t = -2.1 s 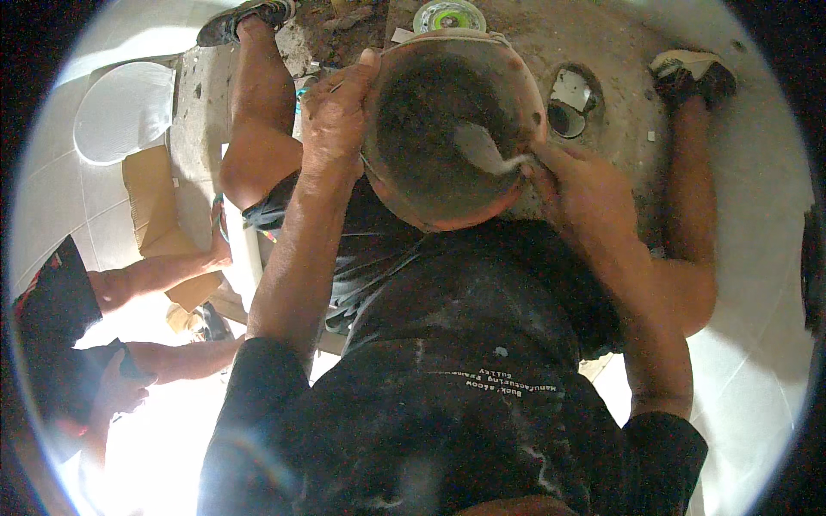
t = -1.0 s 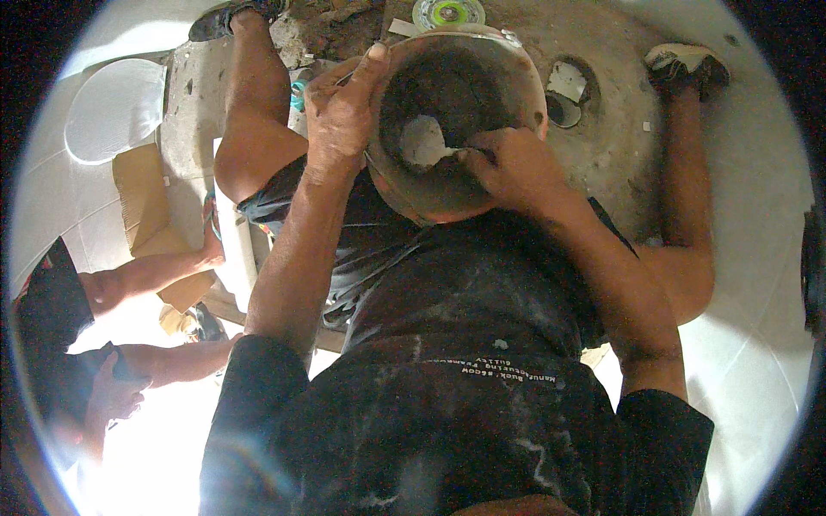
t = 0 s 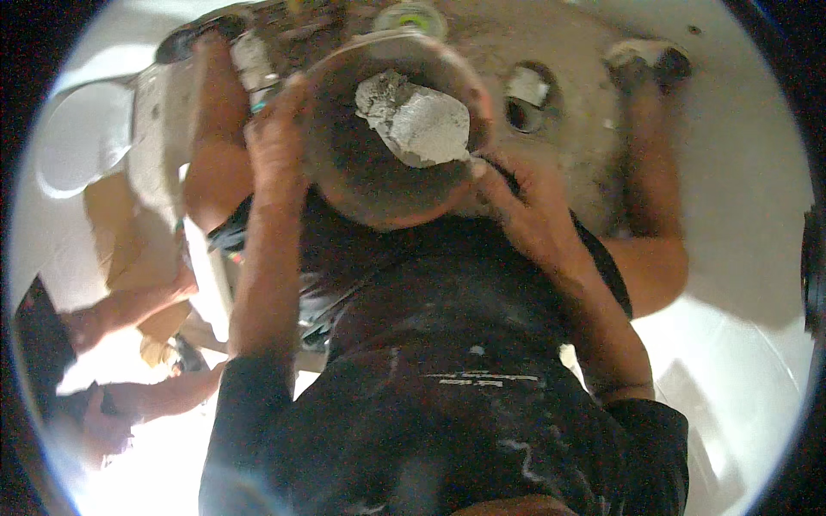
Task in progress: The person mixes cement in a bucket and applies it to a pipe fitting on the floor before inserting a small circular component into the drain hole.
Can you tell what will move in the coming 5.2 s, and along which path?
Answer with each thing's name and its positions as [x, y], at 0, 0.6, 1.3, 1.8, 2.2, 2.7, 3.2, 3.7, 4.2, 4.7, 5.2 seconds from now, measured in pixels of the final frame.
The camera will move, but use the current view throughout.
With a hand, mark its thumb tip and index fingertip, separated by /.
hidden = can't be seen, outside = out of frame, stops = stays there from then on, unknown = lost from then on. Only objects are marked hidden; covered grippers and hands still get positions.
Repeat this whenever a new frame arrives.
orange cement bucket: [396, 132] [384, 146] [385, 143] [390, 140] [399, 136] [394, 138] [394, 141] [395, 140] [400, 143] [393, 139] [385, 139]
small metal trowel: [441, 137] [563, 155] [567, 144] [583, 160] [589, 118] [608, 118] [596, 107] [574, 95] [597, 101] [601, 107] [598, 116]
left hand: [307, 91]/[302, 93] [283, 104]/[295, 109] [283, 99]/[303, 104] [293, 94]/[308, 97] [290, 95]/[301, 94] [294, 92]/[308, 90] [282, 97]/[303, 95] [279, 98]/[292, 88] [283, 99]/[296, 91] [282, 95]/[299, 87] [281, 86]/[307, 91]
right hand: [473, 176]/[476, 164] [559, 168]/[556, 174] [569, 147]/[560, 155] [591, 168]/[583, 174] [614, 149]/[605, 122] [642, 144]/[626, 119] [626, 131]/[614, 108] [603, 104]/[594, 90] [633, 117]/[620, 101] [629, 131]/[619, 111] [624, 138]/[617, 120]

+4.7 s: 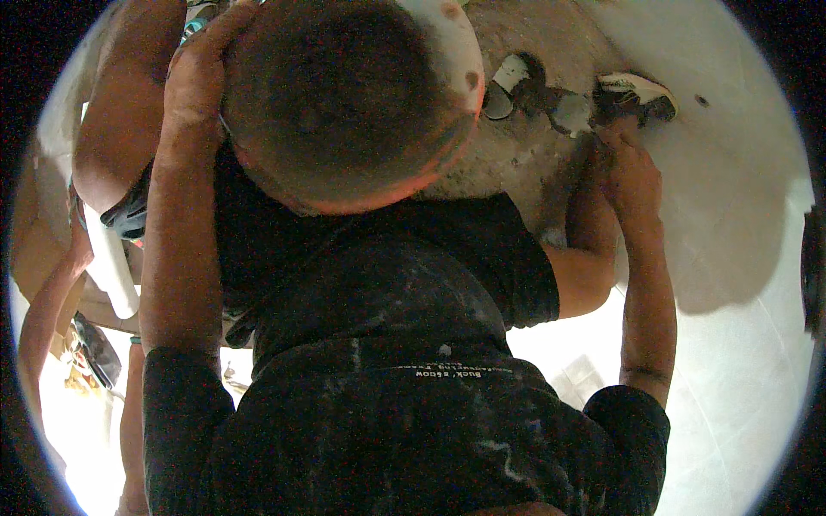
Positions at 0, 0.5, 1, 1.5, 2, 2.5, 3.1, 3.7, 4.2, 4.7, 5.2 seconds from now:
orange cement bucket: [352, 90] [355, 95] [354, 96] [359, 95] [358, 93] [358, 97] [354, 96] [366, 93] [392, 99] [406, 113] [414, 117]
small metal trowel: [581, 121] [572, 125] [555, 128] [560, 130] [548, 126] [551, 110] [567, 112] [626, 152] [392, 97] [412, 128] [383, 140]
left hand: [233, 10]/[256, 3] outside/[272, 11] [236, 5]/[259, 6] outside/[269, 8] [253, 2]/[275, 18] [247, 6]/[268, 6] outside/[280, 11] [266, 2]/[294, 11] outside/[323, 10] outside/[344, 17] outside/[357, 20]
right hand: [601, 154]/[596, 131] [591, 155]/[589, 136] [574, 149]/[565, 137] [568, 144]/[560, 144] [543, 135]/[538, 138] [573, 159]/[572, 130] [590, 142]/[588, 121] [625, 212]/[627, 176] [441, 119]/[441, 98] [463, 166]/[464, 133] [441, 173]/[437, 148]

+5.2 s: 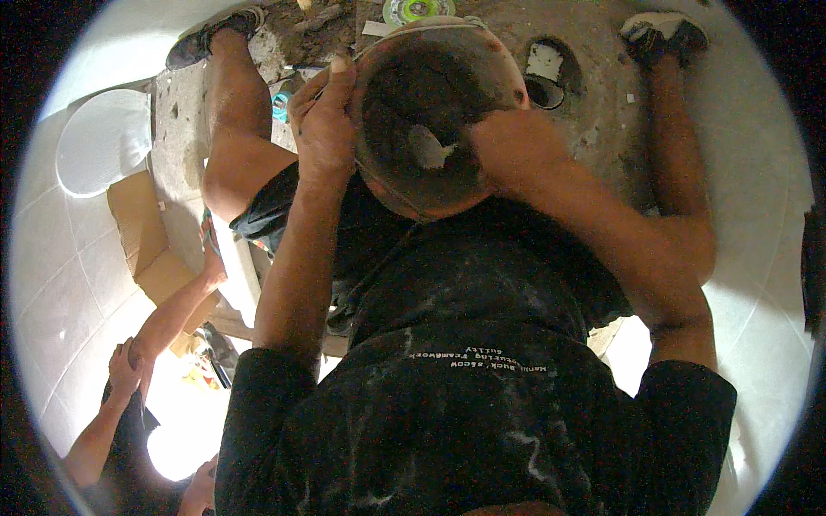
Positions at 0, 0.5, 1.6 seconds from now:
orange cement bucket: [439, 119] [437, 114] [405, 114]
small metal trowel: [439, 150] [458, 149] [577, 65]
left hand: [338, 58]/[366, 68] [337, 57]/[351, 68] [299, 74]/[316, 75]
right hand: [496, 165]/[488, 145] [502, 174]/[503, 154] [579, 81]/[593, 80]

